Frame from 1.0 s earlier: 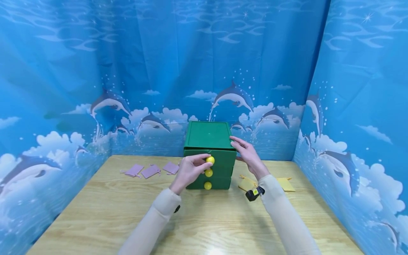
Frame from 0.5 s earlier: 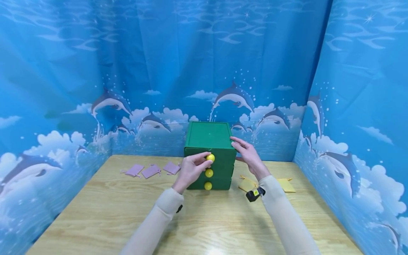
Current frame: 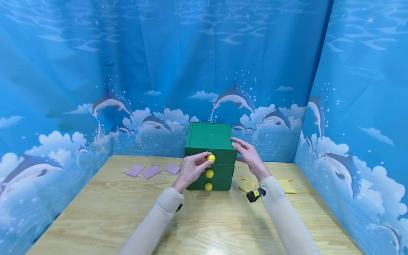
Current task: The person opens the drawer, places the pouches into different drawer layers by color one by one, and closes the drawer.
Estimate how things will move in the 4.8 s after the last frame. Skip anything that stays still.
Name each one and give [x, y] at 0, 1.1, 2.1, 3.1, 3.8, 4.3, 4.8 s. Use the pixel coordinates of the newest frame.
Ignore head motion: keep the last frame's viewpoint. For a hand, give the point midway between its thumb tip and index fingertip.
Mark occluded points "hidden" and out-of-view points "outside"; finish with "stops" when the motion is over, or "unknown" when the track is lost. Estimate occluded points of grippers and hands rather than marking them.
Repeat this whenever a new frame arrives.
green drawer with yellow knob: [210, 171] [210, 171] [210, 172] [210, 177] [210, 180] [211, 182] [210, 183]
left hand: [213, 158] [208, 168] [212, 175] [212, 182] [212, 188] [211, 191] [211, 193]

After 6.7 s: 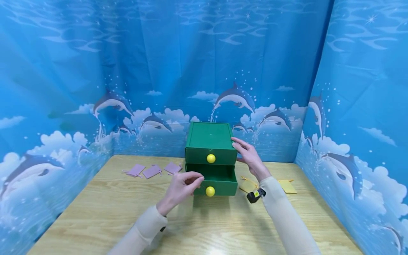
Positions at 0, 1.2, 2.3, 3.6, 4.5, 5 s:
purple drawstring pouch: [173, 169] [173, 169] [175, 170] [172, 182] [170, 176] [169, 166]
left hand: [203, 180] [178, 162] [174, 169] [177, 183] [172, 177] [171, 167]

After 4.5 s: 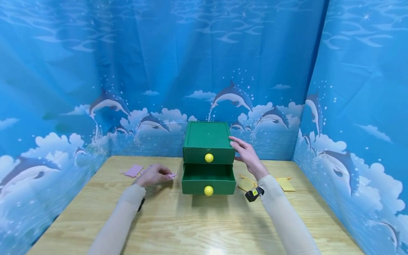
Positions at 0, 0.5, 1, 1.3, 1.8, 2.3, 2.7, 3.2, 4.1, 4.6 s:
purple drawstring pouch: [168, 176] [167, 166] [165, 162] [165, 160] [169, 162] [180, 163] [192, 166] [206, 169] [220, 173] [220, 174]
left hand: [170, 177] [169, 167] [168, 161] [167, 160] [171, 161] [182, 161] [193, 165] [207, 170] [219, 175] [220, 175]

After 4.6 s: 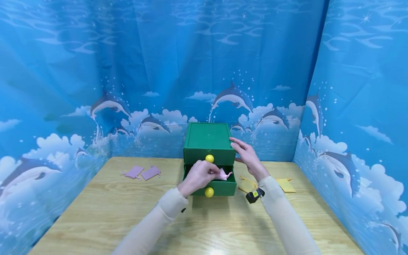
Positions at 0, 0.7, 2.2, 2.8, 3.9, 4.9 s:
left hand: [220, 176] [217, 172] [177, 159] [165, 159] [154, 166] [155, 175]

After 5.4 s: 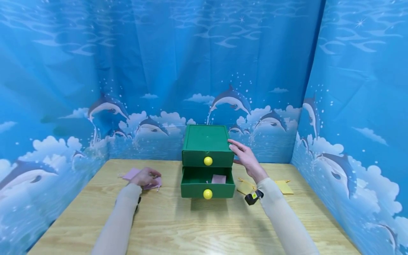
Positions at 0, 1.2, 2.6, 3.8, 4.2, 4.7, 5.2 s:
purple drawstring pouch: [154, 183] [155, 184] [161, 169] [172, 160] [177, 161] [185, 164] [195, 169]
left hand: [158, 181] [160, 178] [164, 162] [174, 153] [178, 153] [185, 157] [197, 165]

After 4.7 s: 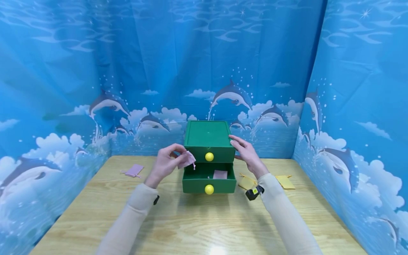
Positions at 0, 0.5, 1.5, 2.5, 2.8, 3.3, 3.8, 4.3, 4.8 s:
purple drawstring pouch: [186, 160] [196, 165] [208, 174] stops
left hand: [186, 154] [198, 162] [209, 172] [203, 164] [198, 160] [187, 159] [170, 157] [158, 158] [151, 158]

